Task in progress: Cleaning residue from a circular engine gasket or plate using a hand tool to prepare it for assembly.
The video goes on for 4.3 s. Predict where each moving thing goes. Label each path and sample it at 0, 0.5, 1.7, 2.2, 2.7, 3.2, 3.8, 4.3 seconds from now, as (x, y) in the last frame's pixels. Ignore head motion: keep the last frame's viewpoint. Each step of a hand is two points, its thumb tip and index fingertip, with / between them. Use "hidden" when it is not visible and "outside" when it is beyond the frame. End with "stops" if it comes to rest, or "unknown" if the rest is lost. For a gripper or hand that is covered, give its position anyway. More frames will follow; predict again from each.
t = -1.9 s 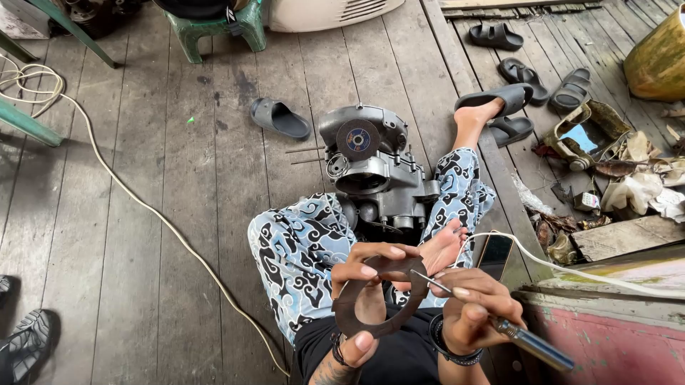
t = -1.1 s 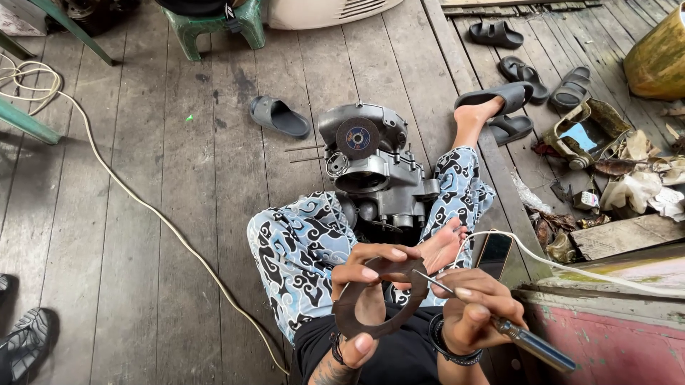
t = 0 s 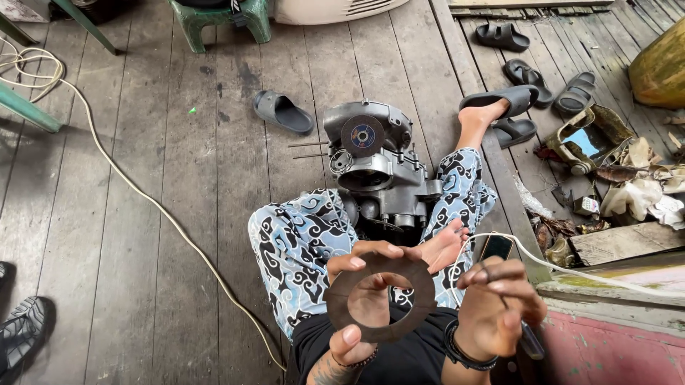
dark ring-shaped clutch plate: (381, 297) (382, 295) (389, 294) (394, 294) (397, 297) (396, 302) stops
screwdriver with translucent handle: (512, 311) (468, 329) (472, 326) (474, 326) (477, 332) (484, 333) (484, 334) (477, 334)
left hand: (358, 328)/(363, 263) (362, 331)/(370, 264) (368, 330)/(378, 262) (380, 330)/(386, 266) (379, 336)/(393, 274) (376, 343)/(396, 283) (379, 343)/(397, 283) (377, 345)/(394, 289)
right hand: (510, 312)/(492, 287) (442, 323)/(448, 309) (449, 311)/(457, 297) (444, 304)/(457, 303) (450, 305)/(461, 307) (460, 309)/(470, 315) (458, 305)/(469, 313) (446, 308)/(460, 314)

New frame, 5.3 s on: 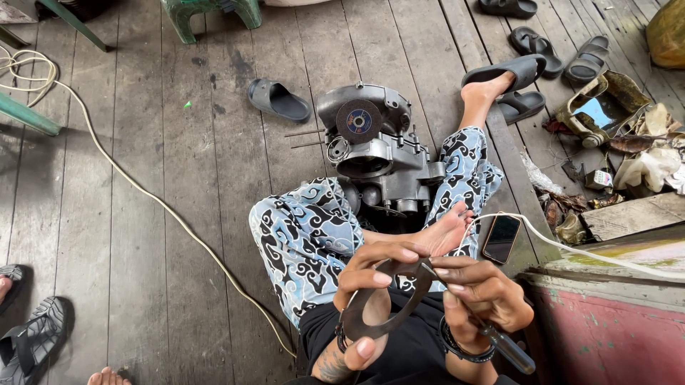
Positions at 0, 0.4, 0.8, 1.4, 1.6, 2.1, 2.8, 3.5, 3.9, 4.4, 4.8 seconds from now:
screwdriver with translucent handle: (477, 319) (473, 323) (475, 323) (475, 322) (475, 320) (484, 320) (481, 321) (470, 326) (469, 318) (474, 314) (463, 313)
left hand: (371, 338)/(390, 280) (366, 344)/(384, 280) (368, 346)/(386, 283) (366, 343)/(385, 282) (366, 340)/(383, 278) (371, 339)/(392, 281) (363, 345)/(384, 285) (356, 344)/(375, 275) (362, 335)/(375, 267) (358, 326)/(377, 261) (357, 323)/(375, 254)
right hand: (448, 293)/(463, 299) (441, 300)/(455, 304) (442, 301)/(457, 305) (442, 300)/(458, 304) (443, 298)/(458, 301) (456, 286)/(466, 295) (456, 300)/(463, 287) (440, 300)/(444, 296) (440, 289)/(445, 288) (450, 291)/(453, 277) (438, 290)/(438, 279)

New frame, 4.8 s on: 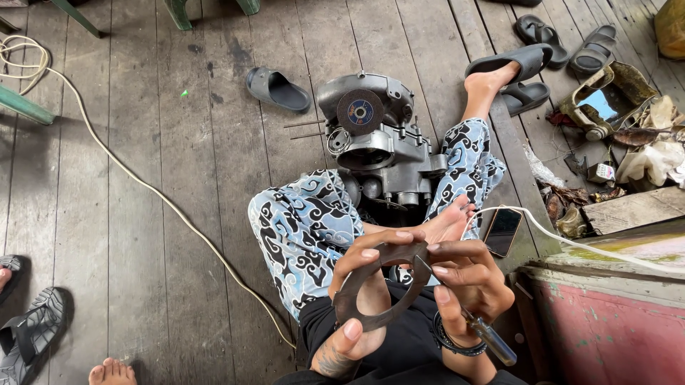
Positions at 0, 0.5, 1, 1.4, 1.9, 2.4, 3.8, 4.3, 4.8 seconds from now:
dark ring-shaped clutch plate: (382, 287) (384, 287) (387, 286) (388, 289) (387, 288) (385, 288) (382, 294) (384, 292) (378, 249)
screwdriver with translucent handle: (466, 311) (467, 312) (473, 316) (481, 306) (476, 312) (472, 315) (469, 312) (496, 299) (477, 292)
left hand: (358, 323)/(377, 253) (360, 325)/(380, 254) (362, 321)/(383, 254) (364, 327)/(387, 257) (360, 328)/(384, 258) (357, 330)/(382, 259) (360, 338)/(382, 268) (354, 328)/(386, 263) (324, 248)/(369, 184)
right hand: (440, 288)/(441, 276) (441, 289)/(441, 281) (442, 297)/(444, 289) (454, 281)/(459, 276) (448, 288)/(452, 286) (440, 291)/(448, 290) (441, 287)/(448, 288) (480, 267)/(480, 258) (454, 274)/(456, 261)

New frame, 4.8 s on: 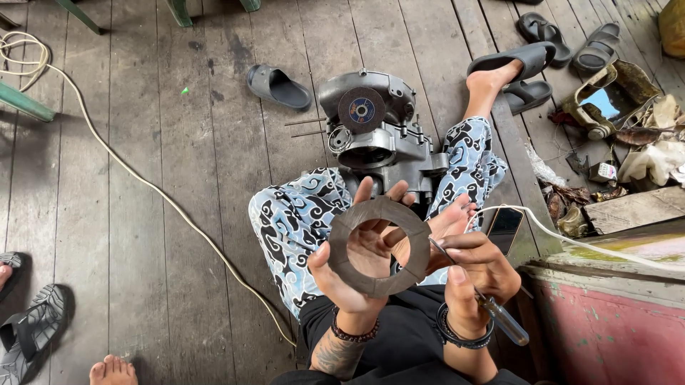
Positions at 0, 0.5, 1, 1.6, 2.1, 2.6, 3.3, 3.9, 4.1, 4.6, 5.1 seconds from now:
dark ring-shaped clutch plate: (379, 247) (413, 254) (428, 249) (451, 254) (390, 254) (385, 274) (386, 282) (386, 286) (387, 287) stops
screwdriver with translucent handle: (478, 291) (478, 269) (495, 261) (496, 273) (474, 289) (472, 306) (470, 315) (470, 315) (472, 311) (475, 307) (477, 304)
left hand: (325, 246)/(370, 182) (374, 243)/(417, 203) (369, 244)/(416, 203) (458, 305)/(468, 216) (361, 277)/(382, 207) (360, 301)/(381, 226) (362, 315)/(387, 240) (359, 320)/(381, 246) (366, 319)/(387, 246) (366, 318)/(390, 246) (375, 324)/(396, 251)
right hand: (455, 272)/(457, 260) (466, 253)/(455, 236) (509, 248)/(488, 221) (510, 246)/(484, 218) (454, 266)/(458, 257) (441, 275)/(447, 273) (441, 284)/(449, 286) (435, 286)/(446, 288) (441, 281)/(450, 286) (446, 279)/(452, 280) (449, 271)/(456, 274)

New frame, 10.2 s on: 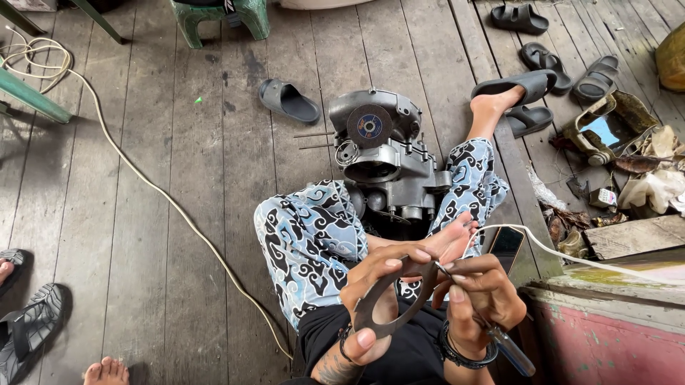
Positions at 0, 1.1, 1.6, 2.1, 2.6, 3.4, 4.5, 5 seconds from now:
screwdriver with translucent handle: (484, 320) (472, 326) (476, 322) (475, 326) (479, 322) (482, 322) (495, 314) (462, 324)
left hand: (372, 332)/(402, 265) (365, 332)/(392, 259) (371, 328)/(397, 259) (367, 330)/(394, 261) (369, 331)/(394, 262) (370, 329)/(396, 260) (355, 315)/(388, 248) (379, 324)/(411, 242)
right hand: (458, 289)/(463, 291) (440, 298)/(449, 300) (448, 290)/(454, 297) (443, 299)/(451, 301) (447, 292)/(454, 295) (446, 294)/(454, 300) (471, 281)/(475, 276) (432, 291)/(438, 286)

